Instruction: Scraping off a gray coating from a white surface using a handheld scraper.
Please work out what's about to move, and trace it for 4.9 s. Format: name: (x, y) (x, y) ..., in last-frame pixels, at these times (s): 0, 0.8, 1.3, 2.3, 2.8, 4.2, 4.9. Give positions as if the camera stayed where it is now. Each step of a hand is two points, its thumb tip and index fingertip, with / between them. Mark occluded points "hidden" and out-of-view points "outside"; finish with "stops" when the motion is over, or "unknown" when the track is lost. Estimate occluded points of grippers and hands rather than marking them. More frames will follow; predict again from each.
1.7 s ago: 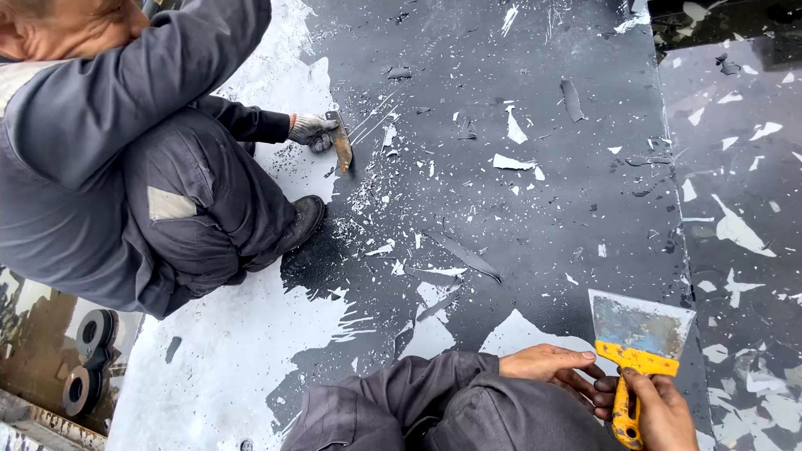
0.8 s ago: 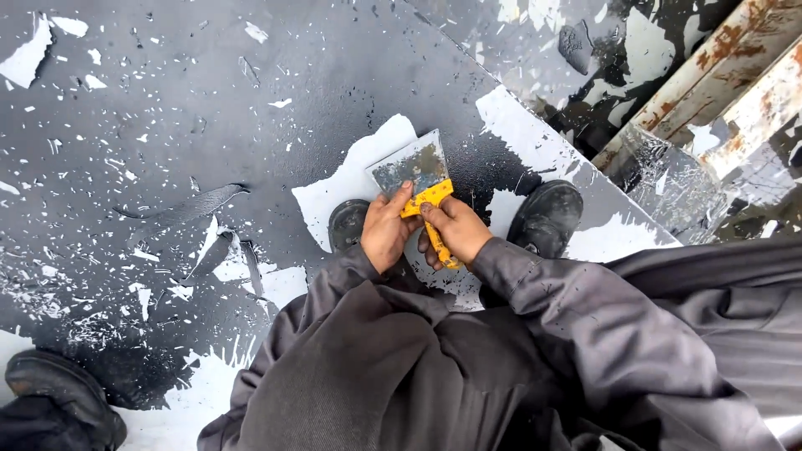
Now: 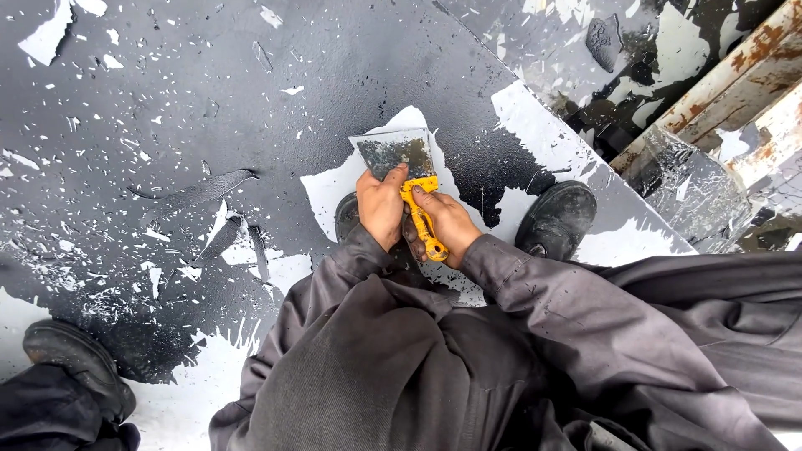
yellow-handled metal scraper: (412, 187) (414, 181) (409, 175) (438, 126) (408, 177) (415, 163) (403, 183)
left hand: (401, 164)/(408, 168) (395, 169)/(400, 159) (389, 147)/(388, 138) (421, 96)/(419, 96) (390, 144)/(397, 143) (401, 130)/(403, 128) (392, 145)/(398, 148)
right hand: (418, 189)/(408, 210) (417, 188)/(411, 203) (412, 178)/(407, 202) (440, 131)/(426, 153) (410, 158)/(409, 162) (421, 141)/(415, 148) (413, 159)/(407, 167)

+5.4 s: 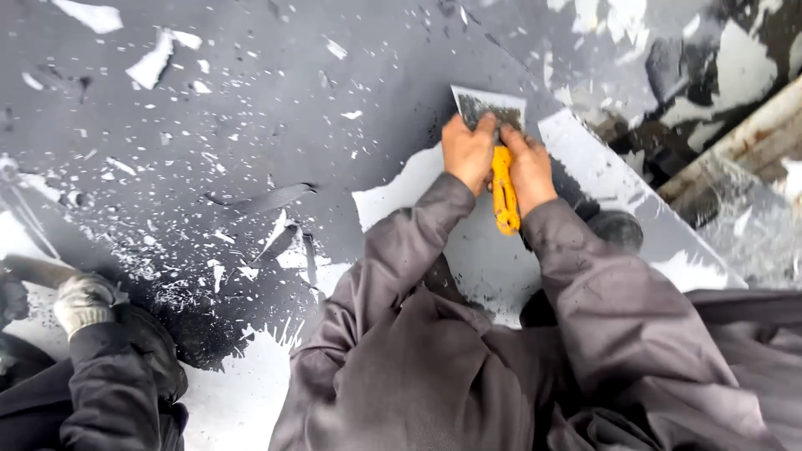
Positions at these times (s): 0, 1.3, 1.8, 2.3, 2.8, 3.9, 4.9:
yellow-handled metal scraper: (499, 148) (444, 195) (461, 211) (464, 191) (453, 179) stops
left hand: (490, 117)/(494, 123) (424, 167)/(429, 163) (449, 182)/(454, 183) (451, 161)/(450, 167) (443, 148)/(450, 153) (442, 137)/(442, 165) (437, 170)/(445, 170)
right hand: (507, 129)/(498, 141) (440, 178)/(446, 175) (471, 191)/(465, 191) (472, 166)/(463, 168) (461, 158)/(459, 157) (462, 162)/(466, 156) (467, 165)/(468, 164)

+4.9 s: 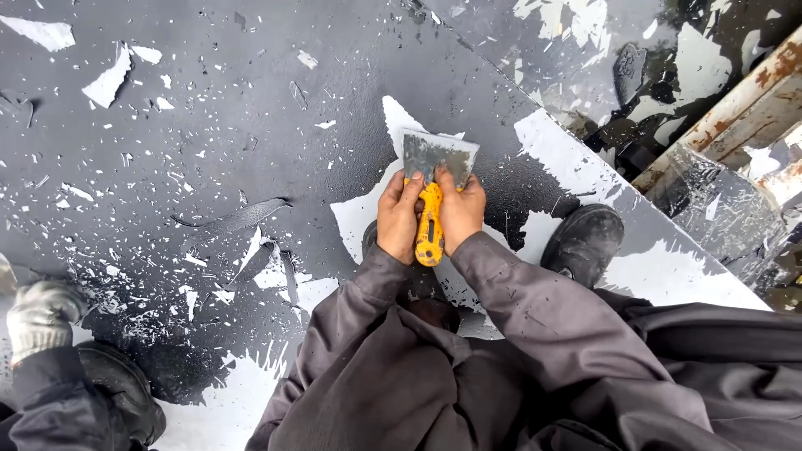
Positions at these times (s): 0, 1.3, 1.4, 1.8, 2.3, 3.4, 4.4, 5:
yellow-handled metal scraper: (434, 189) outside outside (427, 183) (448, 147) (487, 119) (456, 80) (418, 149)
left hand: (415, 176)/(423, 176) (390, 157)/(409, 150) (380, 181)/(396, 172) (408, 176)/(416, 172) (440, 120)/(435, 130) (474, 79)/(483, 81) (446, 34)/(442, 50) (405, 112)/(403, 117)
right hand: (444, 170)/(445, 168) outside outside (444, 163)/(443, 162) (467, 141)/(461, 142) (511, 87)/(505, 91) (472, 53)/(461, 65) (433, 127)/(426, 126)

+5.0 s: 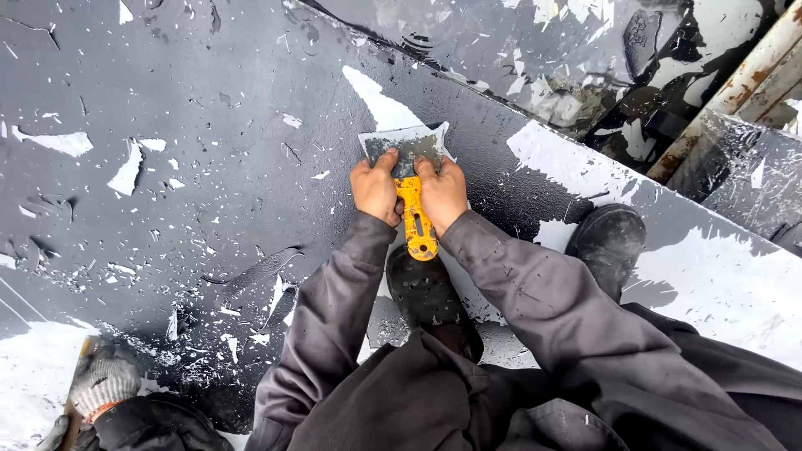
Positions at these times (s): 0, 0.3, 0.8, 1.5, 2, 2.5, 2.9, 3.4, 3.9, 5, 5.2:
yellow-handled metal scraper: (409, 183) (403, 74) (395, 186) (417, 119) (404, 173) (376, 110) (395, 194) (424, 128) (418, 162) (480, 227) (507, 227)
left hand: (389, 151)/(389, 154) (379, 55)/(382, 70) (382, 149)/(386, 154) (397, 93)/(400, 105) (384, 139)/(382, 151) (348, 70)/(350, 78) (388, 161)/(392, 169) (410, 89)/(410, 101) (398, 130)/(400, 133) (404, 243)/(444, 222) (432, 255)/(459, 247)
right hand: (420, 160)/(413, 159) (416, 56)/(409, 65) (410, 162)/(403, 167) (426, 88)/(421, 98) (415, 144)/(412, 149) (383, 71)/(381, 81) (413, 175)/(405, 181) (439, 97)/(430, 108) (430, 137)/(422, 142) (484, 200)/(488, 164) (507, 212)/(513, 171)

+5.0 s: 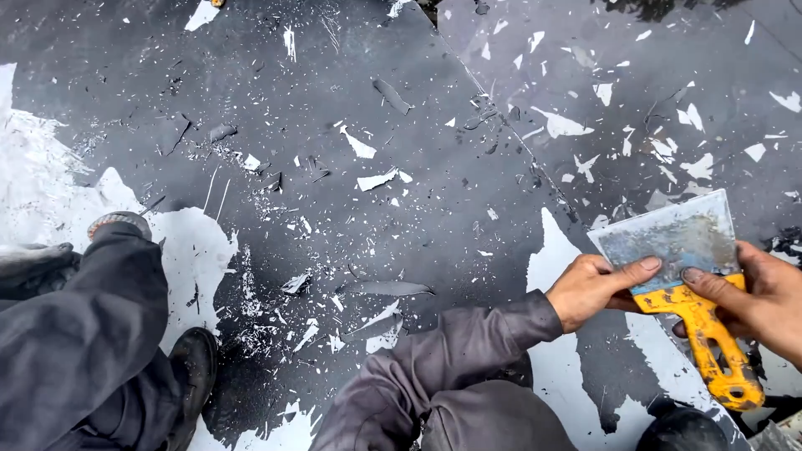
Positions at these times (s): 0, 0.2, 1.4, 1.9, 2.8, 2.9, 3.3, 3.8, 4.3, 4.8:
yellow-handled metal scraper: (683, 291) (709, 293) (592, 291) (592, 292) (592, 289) (591, 283) (584, 288) (588, 253) (582, 235) (594, 257)
left hand: (646, 265)/(656, 278) (660, 280)/(655, 301) (583, 260)/(582, 266) (581, 266)/(581, 264) (575, 260)/(574, 264) (576, 254)/(576, 264) (572, 261)/(576, 269) (569, 226)/(571, 233) (566, 205)/(559, 217) (585, 228)/(588, 235)
right hand: (692, 277)/(690, 267) (714, 282)/(714, 272) (600, 274)/(588, 278) (599, 273)/(587, 279) (602, 268)/(593, 272) (601, 265)/(593, 269) (596, 271)/(588, 273) (595, 231)/(590, 234) (593, 214)/(588, 214) (608, 236)/(600, 243)

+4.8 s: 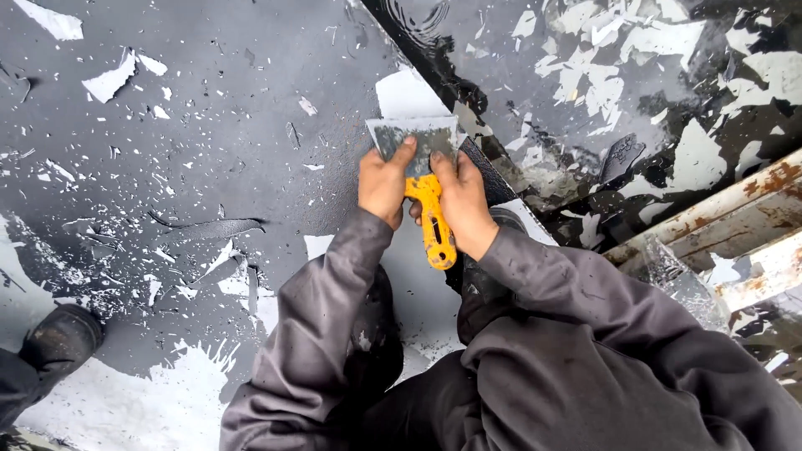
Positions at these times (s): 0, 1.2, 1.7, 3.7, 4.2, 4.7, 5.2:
yellow-handled metal scraper: (422, 183) (419, 211) (441, 124) hidden (461, 148) (454, 123) (495, 135)
left hand: (411, 139)/(419, 144) (396, 170)/(407, 170) (399, 144)/(431, 178) (446, 123)/(414, 100) (469, 166)/(444, 153) (460, 141)/(435, 129) (482, 158)/(467, 132)
right hand: (437, 152)/(433, 157) (452, 185)/(441, 186) (421, 73)/(434, 90) unknown

